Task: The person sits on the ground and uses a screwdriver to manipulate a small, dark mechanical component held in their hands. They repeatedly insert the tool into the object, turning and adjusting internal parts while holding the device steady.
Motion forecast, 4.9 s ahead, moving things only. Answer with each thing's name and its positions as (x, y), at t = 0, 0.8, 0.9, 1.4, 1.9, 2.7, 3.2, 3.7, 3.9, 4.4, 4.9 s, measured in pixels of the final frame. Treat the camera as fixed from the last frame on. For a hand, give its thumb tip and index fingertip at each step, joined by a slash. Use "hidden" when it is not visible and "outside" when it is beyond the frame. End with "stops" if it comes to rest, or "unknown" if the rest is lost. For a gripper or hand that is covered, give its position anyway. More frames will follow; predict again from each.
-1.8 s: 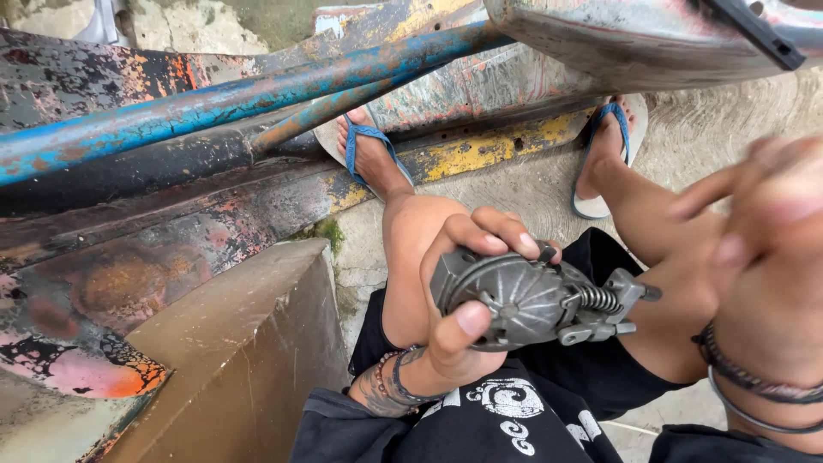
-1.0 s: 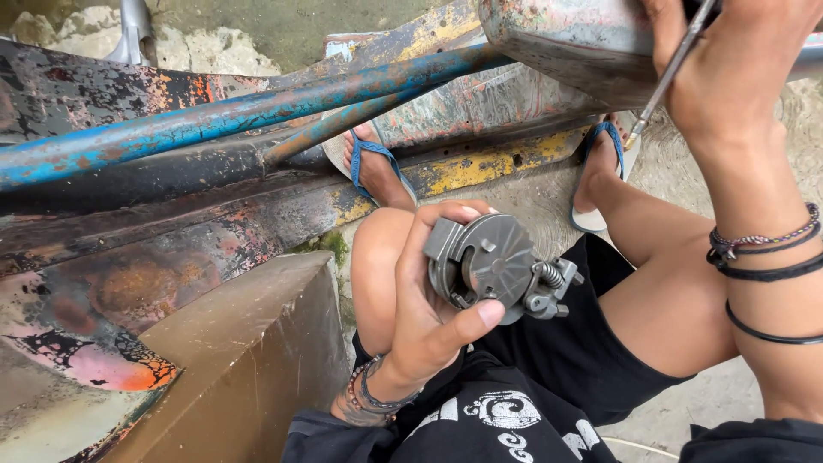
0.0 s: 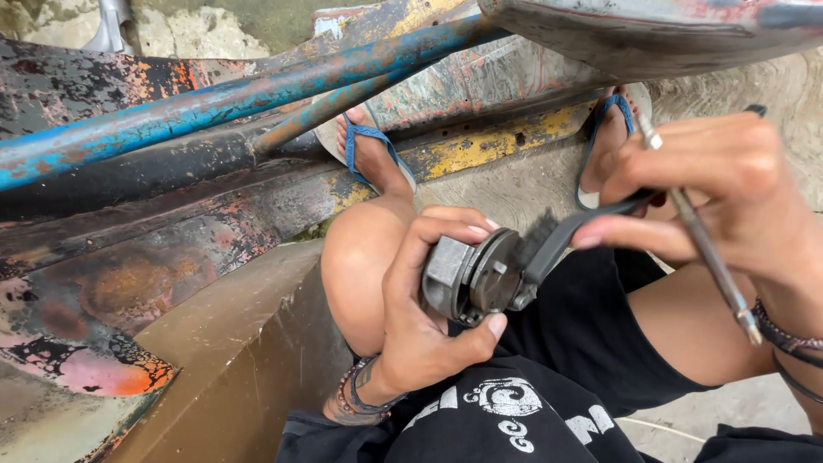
dark metal mechanical component with disc and spring: (473, 277) (482, 296) (483, 287) (483, 288) (484, 302) (470, 299) (477, 308) (458, 305) (467, 303) (515, 321) (587, 286)
thin metal screwdriver: (700, 231) (679, 289) (717, 244) (717, 230) (744, 119) (764, 203) (752, 127) (745, 78) (756, 156) (710, 397) (781, 365)
black bristle brush: (617, 210) (602, 263) (632, 206) (646, 199) (671, 76) (653, 64) hidden hidden hidden outside outside
left hand: (503, 312)/(479, 245) (505, 330)/(493, 260) (502, 328)/(490, 258) (493, 330)/(479, 255) (449, 343)/(468, 252) (443, 336)/(456, 248) (439, 347)/(462, 256) (425, 348)/(444, 249) (460, 352)/(462, 246) (527, 361)/(523, 273) (621, 342)/(593, 250)
right hand: (566, 263)/(608, 225) (563, 297)/(605, 256) (586, 262)/(624, 223) (586, 233)/(627, 202) (632, 78)/(676, 82) (607, 198)/(679, 102) unknown

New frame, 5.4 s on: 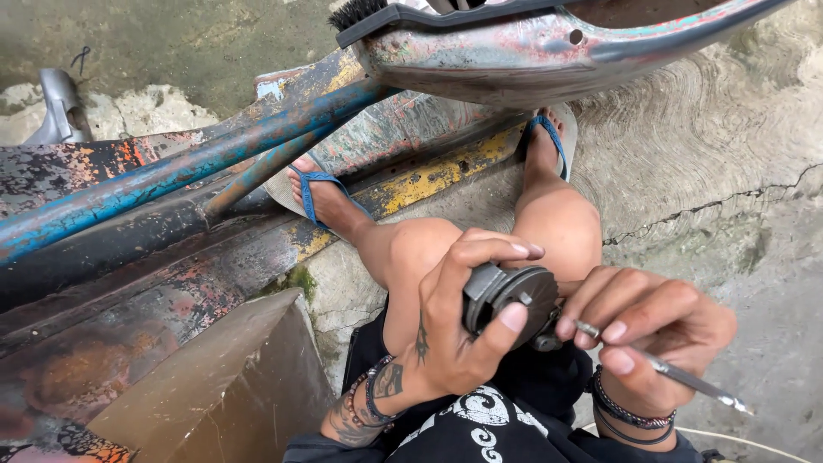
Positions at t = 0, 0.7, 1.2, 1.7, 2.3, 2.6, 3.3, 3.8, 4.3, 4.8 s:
dark metal mechanical component with disc and spring: (512, 306) (469, 333) (454, 306) (456, 304) (458, 306) (466, 308) (472, 304) (469, 304) (467, 305) (461, 301)
thin metal screwdriver: (664, 368) (597, 389) (574, 351) (568, 348) (585, 318) (714, 61) hidden hidden (657, 316) (567, 355)
left hand: (514, 305)/(516, 258) (455, 327)/(477, 283) (438, 298)/(469, 269) (429, 293)/(472, 272) (429, 299)/(468, 277) (432, 303)/(467, 279) stops
right hand: (609, 354)/(615, 336) (530, 350)/(541, 340) (518, 314)/(536, 305) (503, 314)/(519, 316) (541, 279)/(555, 276) (662, 53)/(688, 38) (684, 12)/(679, 34) (700, 12)/(680, 28) (598, 280)/(621, 269) (499, 330)/(525, 327)

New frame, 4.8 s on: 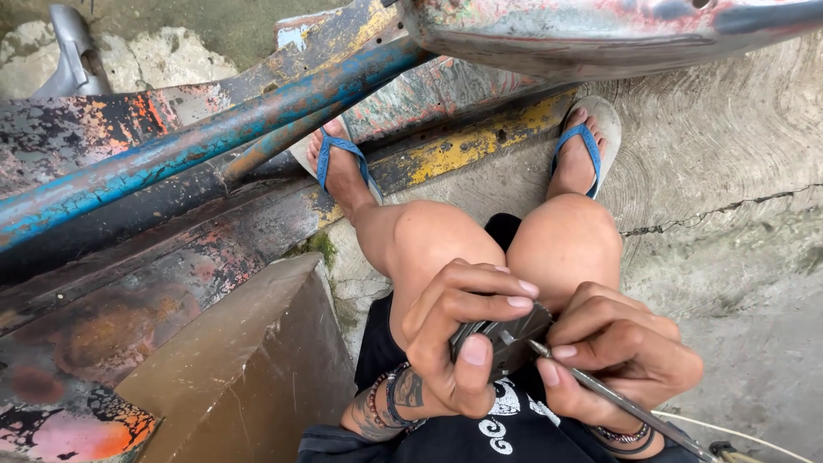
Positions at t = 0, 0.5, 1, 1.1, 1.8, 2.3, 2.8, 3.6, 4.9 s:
dark metal mechanical component with disc and spring: (507, 340) (501, 333) (502, 338) (502, 339) (496, 346) stops
thin metal screwdriver: (622, 403) (608, 394) (604, 399) (596, 401) (583, 406) (583, 404) (595, 406) (584, 408) (587, 405)
left hand: (479, 340)/(520, 306) (475, 335)/(514, 302) (474, 340)/(515, 306) (473, 341)/(514, 306) (470, 346)/(510, 310) (470, 345)/(512, 308) (481, 355)/(496, 326) (490, 355)/(491, 324) (495, 356)/(507, 312)
right hand: (541, 360)/(572, 359) (533, 359)/(565, 360) (533, 359)/(567, 364) (529, 364)/(564, 366) (520, 368)/(556, 370) (523, 363)/(561, 369) (535, 352)/(568, 363) (522, 362)/(558, 369) (527, 361)/(564, 368)

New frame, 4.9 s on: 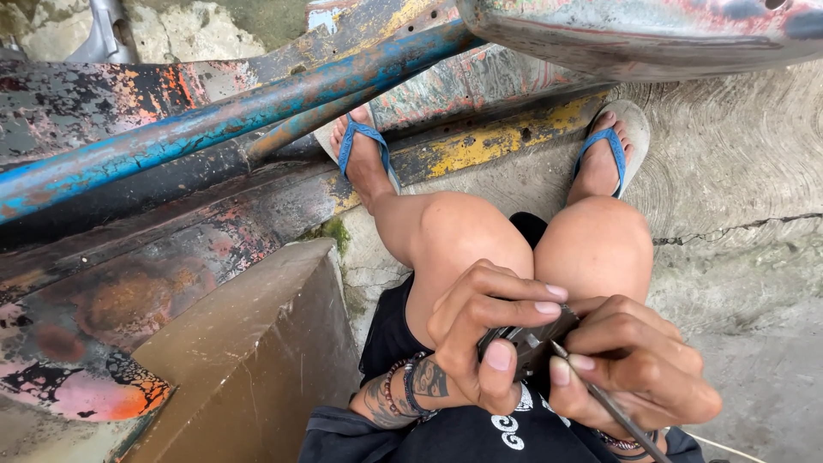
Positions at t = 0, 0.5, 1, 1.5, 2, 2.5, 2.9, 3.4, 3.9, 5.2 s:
dark metal mechanical component with disc and spring: (531, 345) (533, 340) (530, 345) (529, 345) (530, 342) (533, 339) (546, 386) outside outside outside
thin metal screwdriver: (612, 408) (623, 401) (623, 407) (622, 410) (632, 398) (636, 405) (662, 454) outside outside outside
left hand: (529, 350)/(543, 308) (508, 339)/(545, 305) (508, 344)/(544, 306) (504, 343)/(544, 307) (502, 338)/(544, 304) (519, 340)/(537, 310) (509, 377)/(556, 326) unknown
right hand: (553, 360)/(590, 370) (563, 346)/(600, 364) (552, 355)/(591, 368) (555, 357)/(595, 368) (562, 345)/(600, 363) (568, 336)/(603, 360) (598, 379)/(622, 386) outside outside outside

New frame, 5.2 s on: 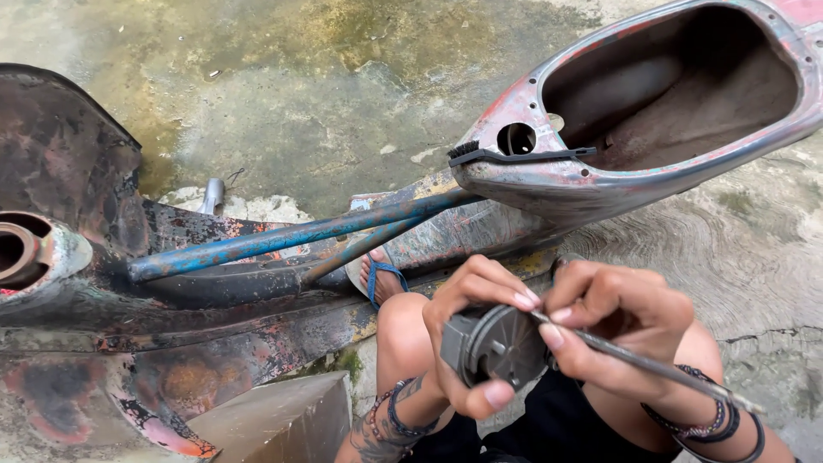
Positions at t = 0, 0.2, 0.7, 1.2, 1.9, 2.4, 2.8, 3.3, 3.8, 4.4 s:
dark metal mechanical component with disc and spring: (495, 346) (467, 330) outside outside (395, 421) (515, 317) (494, 312) (484, 306) (478, 307) (481, 312)
thin metal screwdriver: (646, 364) (811, 325) outside outside outside (708, 394) (619, 354) (584, 344) (571, 345) (586, 342)
left hand: (507, 383)/(525, 306) (441, 342)/(487, 290) outside/(378, 432) outside/(420, 450) (406, 438)/(418, 386) (487, 310)/(521, 281) (463, 299)/(508, 285) (470, 301)/(510, 286) (466, 303)/(505, 289) (468, 311)/(504, 294)
right hand: (549, 329)/(578, 332) (799, 312)/(764, 247) outside (711, 451)/(722, 455) outside/(775, 438) (588, 330)/(596, 308) (529, 321)/(536, 313) (511, 322)/(541, 327) (506, 323)/(541, 332) (513, 321)/(551, 328)

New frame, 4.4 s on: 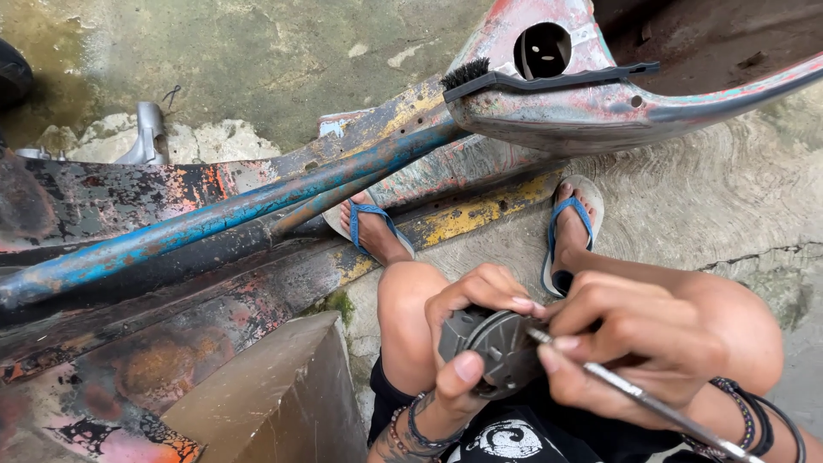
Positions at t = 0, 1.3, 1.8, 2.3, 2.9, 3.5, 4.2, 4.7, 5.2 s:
dark metal mechanical component with disc and spring: (494, 351) (495, 359) (487, 362) (491, 365) (492, 368) (492, 371) (486, 366) stops
thin metal screwdriver: (643, 397) (648, 401) (640, 405) (640, 419) (658, 416) (655, 427) (647, 431) (645, 437) (646, 439)
left hand: (476, 359)/(524, 315) (478, 367)/(523, 318) (471, 370)/(519, 320) (474, 373)/(519, 322) (476, 378)/(521, 325) (474, 383)/(519, 328) (467, 378)/(514, 323) stops
right hand: (537, 354)/(590, 366) (536, 361)/(584, 371) (533, 362)/(585, 374) (531, 371)/(578, 379) (535, 364)/(591, 376) (530, 373)/(578, 382) (525, 368)/(577, 379) (515, 375)/(567, 384) (515, 375)/(568, 384)

